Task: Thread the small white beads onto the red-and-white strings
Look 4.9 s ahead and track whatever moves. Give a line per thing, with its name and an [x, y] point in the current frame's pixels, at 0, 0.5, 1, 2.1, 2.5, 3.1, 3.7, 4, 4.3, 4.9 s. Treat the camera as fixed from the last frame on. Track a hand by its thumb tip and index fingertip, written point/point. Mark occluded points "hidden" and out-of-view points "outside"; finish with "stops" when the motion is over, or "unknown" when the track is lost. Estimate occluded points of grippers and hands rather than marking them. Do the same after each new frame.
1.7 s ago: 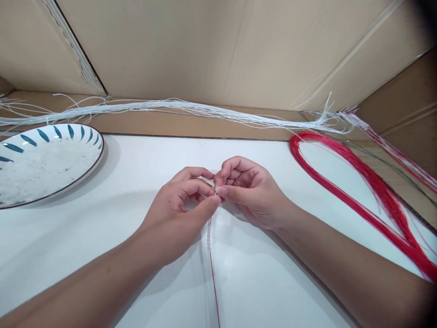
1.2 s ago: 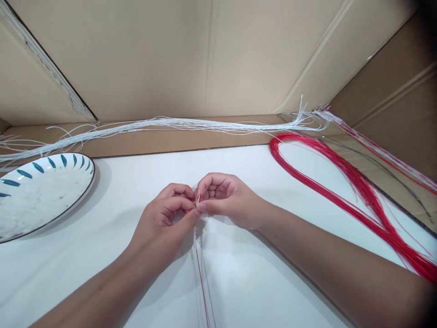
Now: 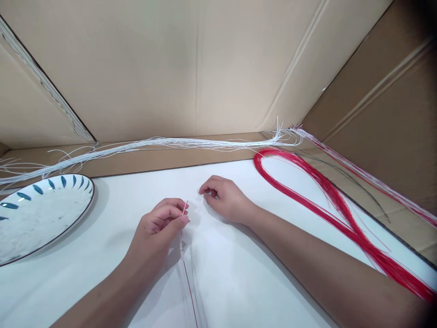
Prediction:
red-and-white beaded string: [182, 250] [181, 251] [181, 253] [174, 254] [173, 255] [177, 262] [178, 262] [177, 262] [177, 265] [182, 259]
small white bead: hidden [197, 194] [192, 201] [190, 207] [189, 208] [188, 210] [189, 210] [188, 210] [189, 212] [188, 215]
left hand: [188, 215]/[185, 231] [188, 216]/[185, 231] [188, 214]/[187, 232] [182, 219]/[178, 239] [184, 218]/[178, 238] [189, 221]/[186, 239] [187, 222]/[186, 238] [189, 222]/[186, 238] [188, 220]/[183, 240] [191, 216]/[189, 237]
right hand: [209, 196]/[200, 195] [202, 197]/[199, 202] [190, 201]/[194, 204] [189, 203]/[188, 210] [188, 205]/[187, 211] [188, 207]/[186, 210] [188, 207]/[186, 210] [188, 207]/[187, 211] [187, 207]/[189, 215] [186, 208]/[190, 212]

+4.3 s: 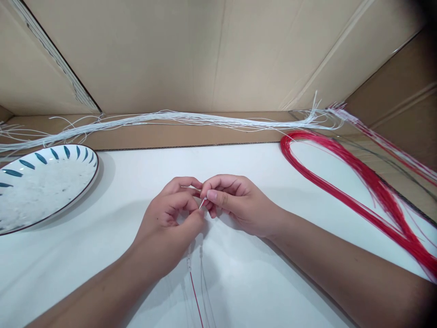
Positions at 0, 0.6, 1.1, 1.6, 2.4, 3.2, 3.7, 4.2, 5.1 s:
red-and-white beaded string: [189, 257] [196, 253] [207, 245] [196, 239] [193, 248] [188, 258] [200, 259] [200, 253] [193, 255]
small white bead: hidden hidden hidden [213, 171] [206, 189] [203, 198] hidden hidden [208, 199]
left hand: [203, 207]/[197, 229] [207, 202]/[204, 226] [212, 205]/[213, 209] [201, 193]/[199, 212] [204, 198]/[205, 216] [204, 199]/[201, 218] [225, 204]/[213, 218] [217, 202]/[207, 212] [209, 205]/[208, 221]
right hand: [205, 192]/[205, 201] [203, 192]/[206, 197] [206, 186]/[209, 195] [220, 173]/[216, 173] [206, 197]/[209, 197] [208, 198]/[201, 193] [202, 202]/[201, 187] [196, 197]/[199, 186] [208, 198]/[207, 196]

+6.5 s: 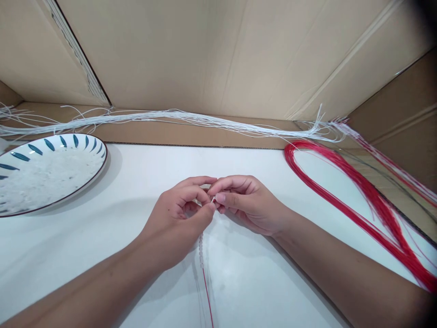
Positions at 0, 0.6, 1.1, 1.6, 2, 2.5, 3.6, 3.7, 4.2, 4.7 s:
red-and-white beaded string: [201, 251] [199, 253] [197, 257] [196, 258] [199, 257] [206, 254] [212, 240] [211, 239] [214, 241] [214, 246]
left hand: [217, 201]/[215, 218] [217, 203]/[216, 218] [216, 209]/[215, 223] [214, 211]/[212, 224] [215, 208]/[215, 223] [220, 204]/[217, 219] [217, 195]/[220, 210] [218, 196]/[220, 211] [219, 199]/[221, 215] [226, 195]/[219, 216]
right hand: [214, 198]/[212, 194] [216, 197]/[214, 192] [213, 201]/[214, 194] [212, 200]/[214, 191] [212, 207]/[216, 194] [214, 200]/[216, 190] [215, 190]/[213, 183] [215, 189]/[213, 189] [218, 186]/[214, 191] [211, 199]/[214, 201]

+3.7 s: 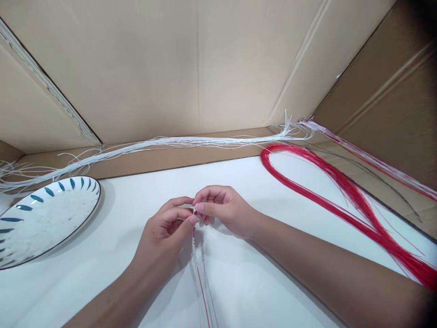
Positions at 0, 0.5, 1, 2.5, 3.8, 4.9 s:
red-and-white beaded string: [195, 253] [197, 255] [197, 259] [194, 254] [188, 261] [189, 261]
small white bead: hidden hidden hidden [202, 195] [195, 207] [194, 210]
left hand: [197, 213]/[201, 227] [198, 216]/[202, 230] [202, 212]/[201, 231] [195, 211]/[195, 229] [194, 216]/[193, 232] [195, 219]/[193, 234]
right hand: [192, 208]/[194, 208] [192, 207]/[195, 209] [189, 218]/[196, 219] [211, 201]/[199, 198] [194, 206]/[195, 206] [193, 208]/[194, 209]

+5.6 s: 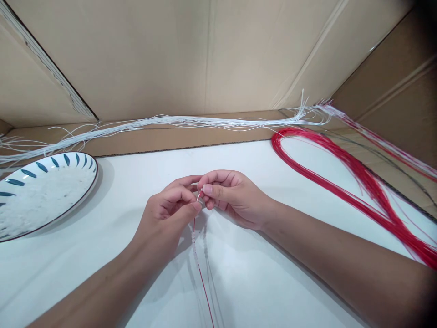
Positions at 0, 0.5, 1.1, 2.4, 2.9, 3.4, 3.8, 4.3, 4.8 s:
red-and-white beaded string: [194, 242] [195, 243] [195, 244] [192, 249] [192, 249] [188, 247] [187, 254] stops
small white bead: [201, 190] [200, 192] [200, 193] [202, 197] [200, 200] [202, 199] [201, 206] stops
left hand: [203, 199]/[200, 214] [204, 197]/[201, 214] [204, 197]/[202, 214] [203, 201]/[201, 218] [203, 200]/[204, 215] [199, 200]/[197, 215] [204, 210]/[201, 227] [204, 210]/[198, 227] [206, 209]/[202, 225]
right hand: [201, 186]/[201, 189] [200, 192]/[198, 191] [199, 193]/[198, 193] [200, 195]/[200, 199] [199, 198]/[203, 192] [203, 198]/[211, 190] [202, 209]/[210, 195] stops

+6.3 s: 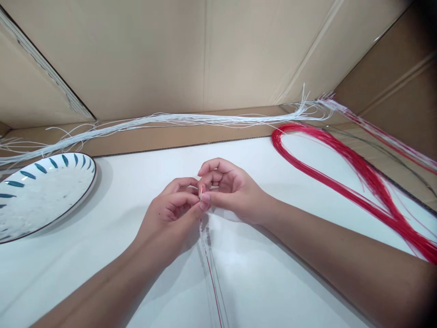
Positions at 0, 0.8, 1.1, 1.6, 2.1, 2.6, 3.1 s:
red-and-white beaded string: [203, 242] [206, 243] [201, 236] [193, 240] [190, 243] [192, 246] [193, 248]
small white bead: hidden hidden hidden [210, 181] [209, 170] [202, 188] [200, 191]
left hand: [213, 198]/[212, 213] [213, 207]/[215, 201] [203, 192]/[205, 206] [197, 194]/[196, 208] [197, 195]/[194, 212] [202, 204]/[198, 219] [201, 204]/[199, 216]
right hand: [200, 198]/[202, 176] [202, 186]/[207, 188] [204, 175]/[206, 177] [216, 184]/[210, 184] [207, 171]/[212, 176] [201, 186]/[203, 189] [201, 188]/[199, 187]

